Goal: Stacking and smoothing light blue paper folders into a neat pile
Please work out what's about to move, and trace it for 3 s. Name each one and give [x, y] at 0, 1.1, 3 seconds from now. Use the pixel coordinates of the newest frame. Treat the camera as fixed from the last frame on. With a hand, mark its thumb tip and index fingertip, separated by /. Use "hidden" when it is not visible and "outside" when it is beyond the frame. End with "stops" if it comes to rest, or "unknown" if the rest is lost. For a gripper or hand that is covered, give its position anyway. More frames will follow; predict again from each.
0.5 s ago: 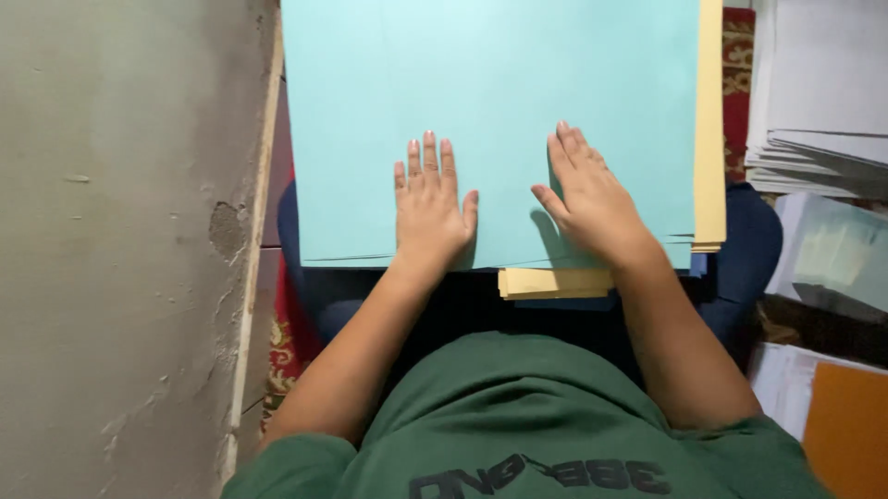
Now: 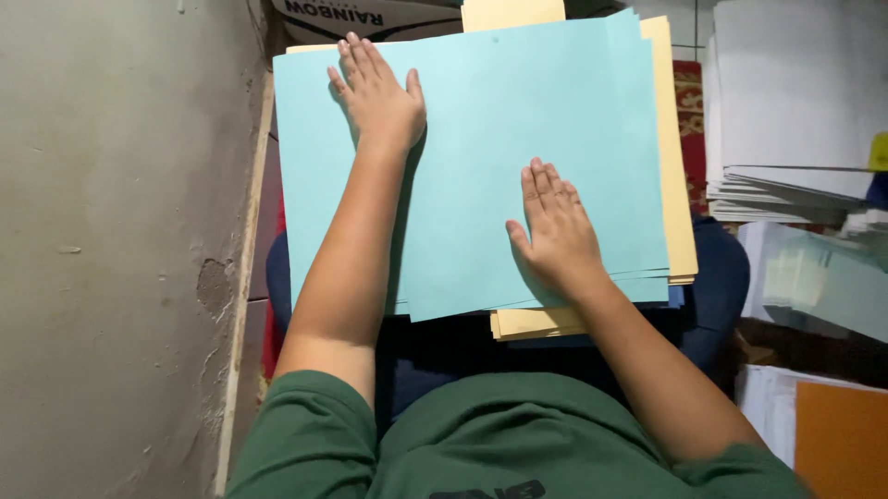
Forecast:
light blue paper folder: [520, 169] [519, 181] outside
left hand: [410, 71]/[360, 42] [429, 94]/[395, 57] [475, 236]/[459, 188]
right hand: [511, 222]/[526, 170] [446, 98]/[459, 52] outside

